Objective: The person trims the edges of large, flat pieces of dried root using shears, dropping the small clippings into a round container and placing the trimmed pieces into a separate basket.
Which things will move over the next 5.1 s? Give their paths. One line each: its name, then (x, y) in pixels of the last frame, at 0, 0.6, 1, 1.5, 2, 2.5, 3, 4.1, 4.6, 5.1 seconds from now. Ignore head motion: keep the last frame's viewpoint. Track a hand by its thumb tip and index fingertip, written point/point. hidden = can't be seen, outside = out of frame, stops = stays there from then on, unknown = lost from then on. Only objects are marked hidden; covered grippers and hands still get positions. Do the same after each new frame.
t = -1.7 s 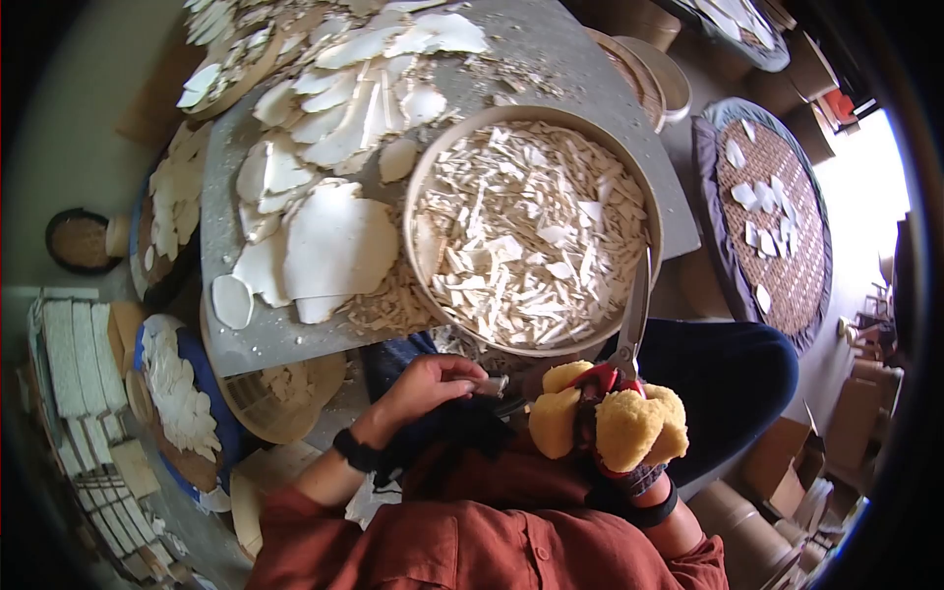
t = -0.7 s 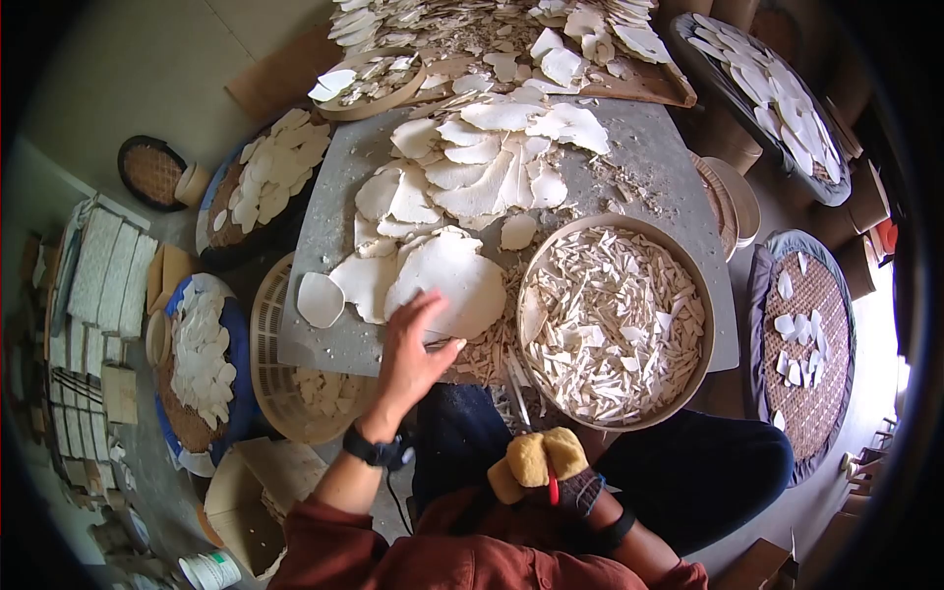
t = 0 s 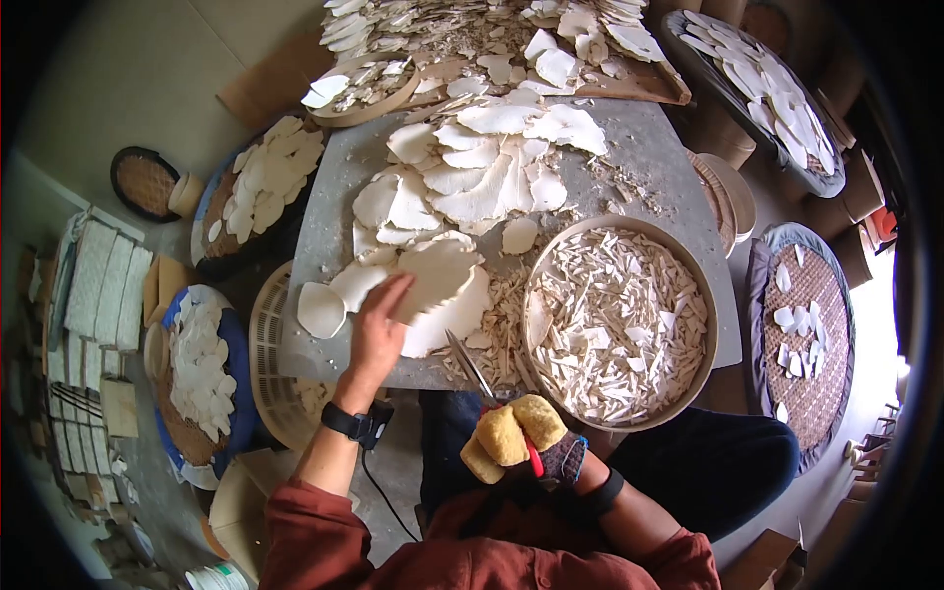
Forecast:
shears with yellow padded red handles: (496, 404) (529, 418) (539, 417) (529, 415) (522, 421) (521, 419) (525, 429) (514, 441) (535, 426) (545, 425)
large rounded white root slice: (435, 274) (438, 330) (460, 356) (455, 366) (444, 383) (444, 381) (439, 377) (423, 368) (403, 345) (466, 402)
left hand: (406, 309)/(403, 272) (448, 376)/(412, 335) (470, 402)/(430, 363) (462, 403)/(425, 361) (448, 413)/(420, 364) (442, 400)/(419, 351) (434, 389)/(417, 331) (421, 384)/(425, 375) (401, 374)/(381, 335) (455, 414)/(449, 357)
right hand: (497, 468)/(483, 425) (515, 453)/(507, 433) (525, 452)/(514, 433) (513, 459)/(508, 436) (509, 465)/(507, 435) (511, 458)/(499, 443) (516, 463)/(499, 453) (510, 477)/(494, 458) (525, 455)/(512, 443) (532, 460)/(520, 445)

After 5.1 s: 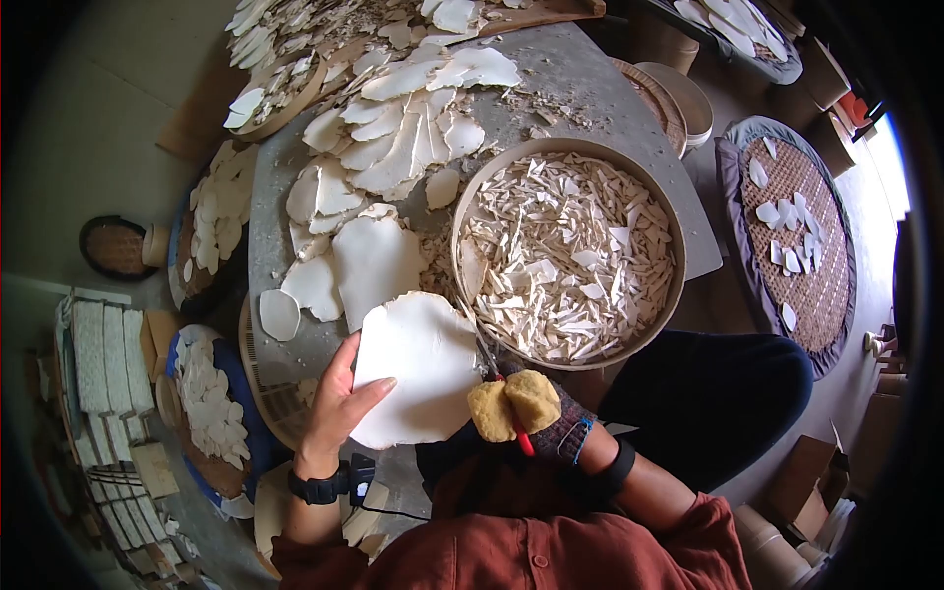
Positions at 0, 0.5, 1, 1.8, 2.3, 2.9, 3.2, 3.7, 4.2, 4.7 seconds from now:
shears with yellow padded red handles: (499, 378) (483, 374) (486, 382) (503, 370) (500, 374) (491, 381) (486, 385) (496, 362) (480, 385) (481, 386)
large rounded white root slice: (416, 369) (391, 354) (387, 349) (402, 353) (398, 331) (389, 342) (365, 323) (406, 365) (373, 337) (377, 334)
left hand: (392, 384)/(377, 327) (399, 388)/(380, 363) (397, 382)/(372, 356) (397, 391)/(380, 347) (387, 370)/(335, 331) (365, 371)/(333, 327) (356, 371)/(314, 334) (377, 402)/(346, 359) (352, 361)/(314, 322) (359, 360)/(315, 322)
right hand: (492, 417)/(476, 403) (475, 412)/(462, 394) (482, 425)/(469, 404) (491, 414)/(476, 393) (490, 423)/(479, 400) (484, 420)/(476, 403) (486, 415)/(475, 402) (504, 382)/(477, 377) (475, 424)/(462, 411) (478, 424)/(465, 413)

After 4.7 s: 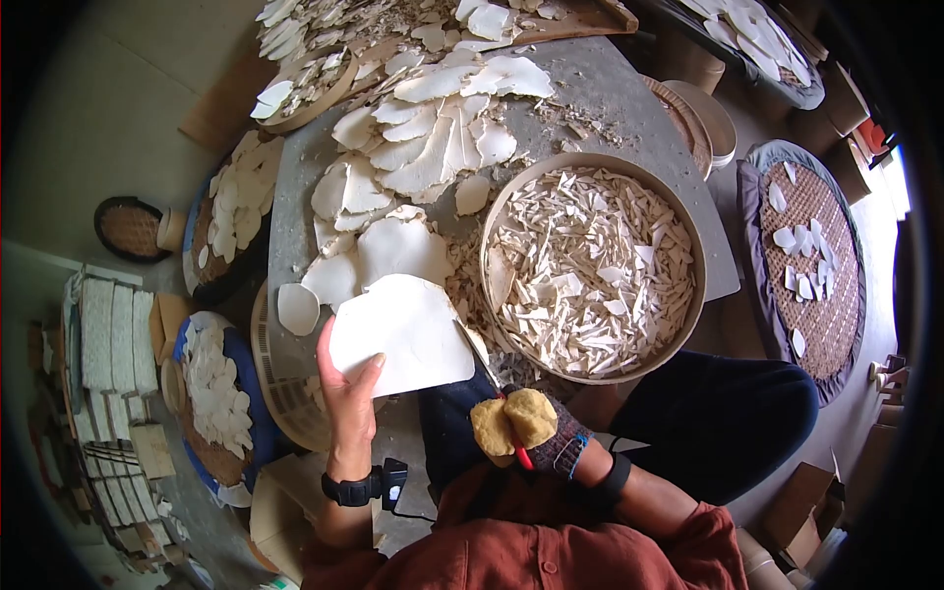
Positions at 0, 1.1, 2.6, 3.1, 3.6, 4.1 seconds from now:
shears with yellow padded red handles: (500, 394) (498, 385) (484, 451) (505, 404) stops
large rounded white root slice: (401, 336) (422, 363) hidden hidden hidden hidden
narrow white root strip: hidden hidden (446, 323) (475, 337) (480, 346) (461, 350)
left hand: (381, 361)/(339, 320) (397, 377)/(369, 321) (442, 326)/(439, 317) (448, 350)/(446, 344) (454, 348)/(451, 332) (456, 350)/(454, 343)
right hand: (495, 431)/(482, 420) (493, 408)/(477, 409) (492, 483)/(487, 457) (502, 432)/(492, 425) (501, 432)/(488, 427) (498, 433)/(481, 425)

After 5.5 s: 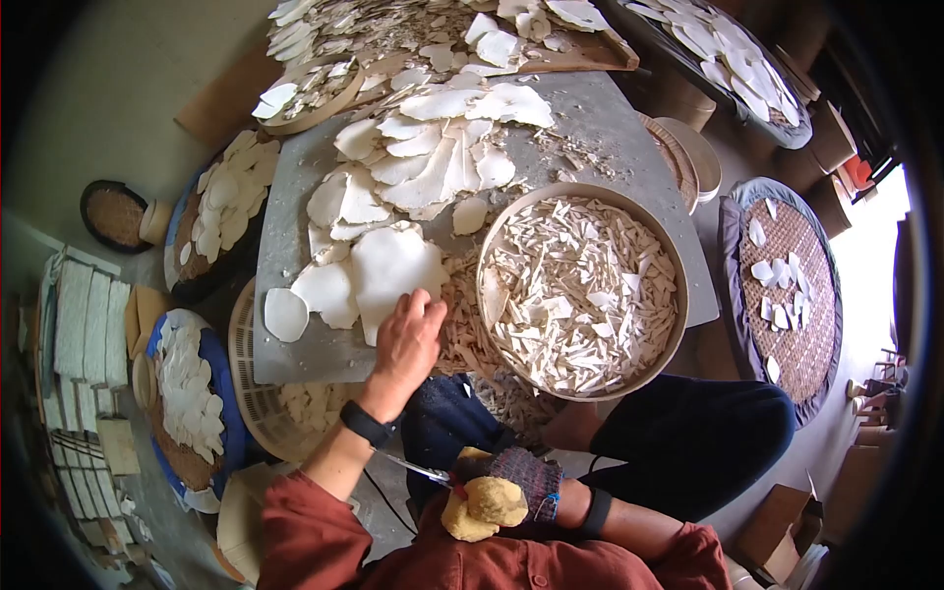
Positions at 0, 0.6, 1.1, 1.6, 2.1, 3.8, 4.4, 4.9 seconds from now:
shears with yellow padded red handles: (451, 481) (461, 472) (485, 464) (515, 424) (512, 396) (714, 298) (692, 403) (528, 415)
large tapered white root slice: (395, 274) (357, 262) stops
tan oblong root piece: (493, 295) (496, 291) (466, 280) (344, 549) outside (150, 430) hidden hidden
left hand: (430, 330)/(440, 308) (504, 307)/(492, 296) (459, 292)/(465, 288) (326, 544)/(339, 541) outside (131, 428)/(145, 423) (294, 156)/(309, 146) (385, 241)/(388, 237)
right hand: (469, 513)/(459, 482) (476, 499)/(467, 472) (494, 489)/(486, 465) (512, 447)/(495, 432) (503, 429)/(491, 418) (719, 197)/(713, 162) (562, 382)/(568, 365) (509, 465)/(512, 428)

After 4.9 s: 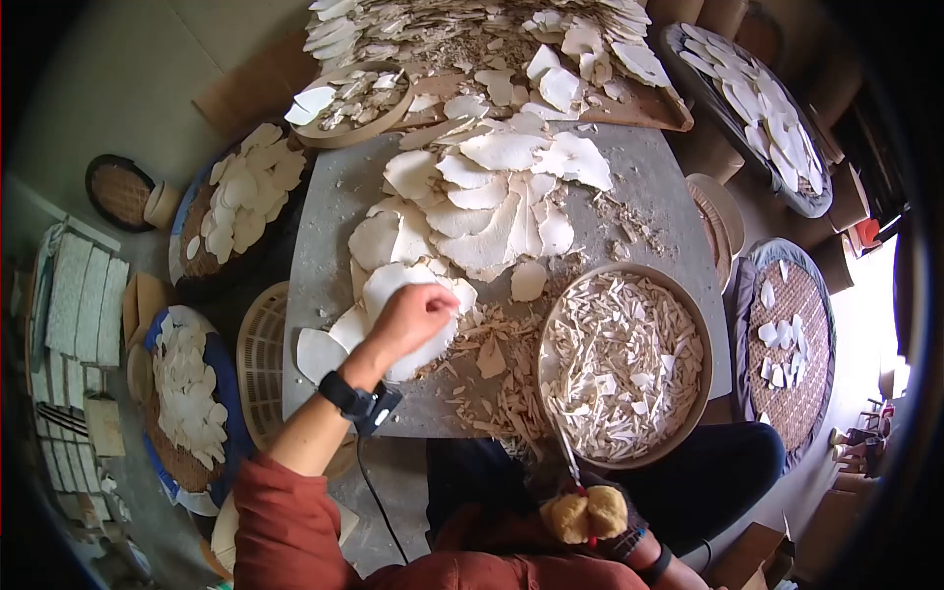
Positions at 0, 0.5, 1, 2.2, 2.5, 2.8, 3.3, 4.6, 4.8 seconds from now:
shears with yellow padded red handles: (580, 488) (539, 470) (550, 459) (529, 469) (526, 470) (524, 468) (534, 474) stops
small pointed white root piece: (491, 357) (490, 344) (511, 423) (502, 415) (505, 420) (506, 422) (446, 430) hidden hidden
left hand: (453, 311)/(453, 305) (500, 351)/(494, 341) (516, 426)/(520, 407) (507, 424)/(496, 401) (511, 424)/(503, 398) (516, 422)/(511, 399) (445, 429)/(441, 420) (533, 436)/(524, 407) (526, 441)/(521, 414)
right hand: (561, 530)/(564, 498) (533, 508)/(530, 480) (538, 488)/(526, 467) (523, 487)/(508, 479) (517, 495)/(508, 482) (514, 503)/(505, 478) (533, 497)/(520, 489) stops

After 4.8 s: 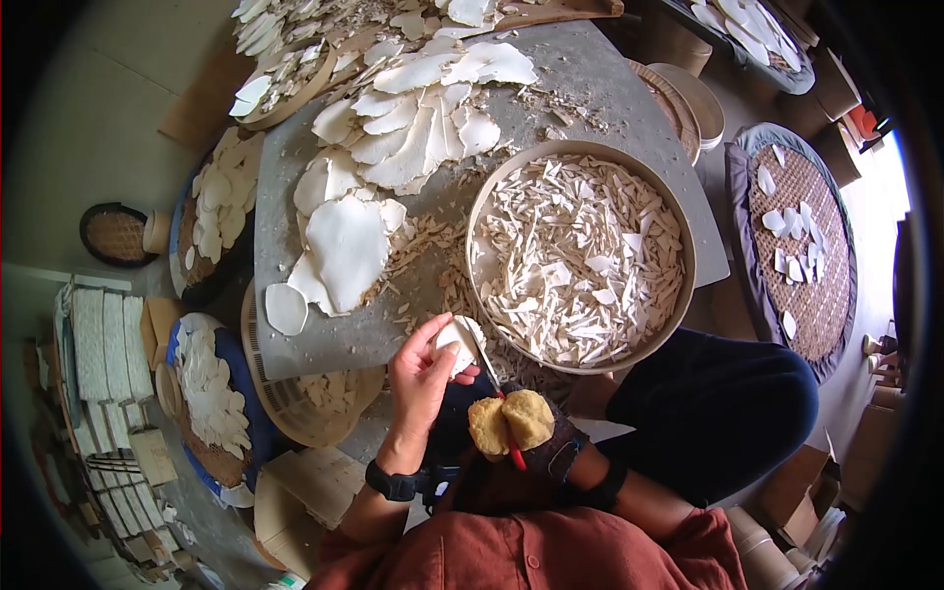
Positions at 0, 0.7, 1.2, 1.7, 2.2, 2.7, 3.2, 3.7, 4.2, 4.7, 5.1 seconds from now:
shears with yellow padded red handles: (500, 394) (515, 388) (512, 396) (504, 395) (502, 397) (496, 399) (488, 417) (500, 415) (509, 372) (501, 386) (495, 391)
large tapered white root slice: (348, 251) (348, 251) (348, 251) (348, 251) (348, 251) (348, 251) (348, 251) (356, 260) (395, 334) (390, 338) (386, 335)
small rounded white root piece: (459, 344) (464, 342) (462, 348) (453, 351) (444, 356) (428, 352) hidden hidden hidden hidden hidden
left hand: (456, 345)/(451, 316) (454, 344)/(439, 316) (455, 347)/(455, 320) (448, 353)/(437, 326) (439, 354)/(430, 329) (419, 349)/(416, 335) (321, 300)/(297, 275) (320, 239)/(293, 216) (377, 388)/(336, 355) (371, 387)/(322, 366) (369, 371)/(321, 341)
right hand: (491, 420)/(481, 407) (507, 418)/(494, 411) (506, 437)/(493, 420) (492, 435)/(482, 417) (496, 431)/(480, 417) (487, 452)/(477, 427) (495, 452)/(483, 436) (501, 447)/(497, 435) (499, 408)/(483, 390) (492, 435)/(479, 416) (484, 435)/(472, 421)

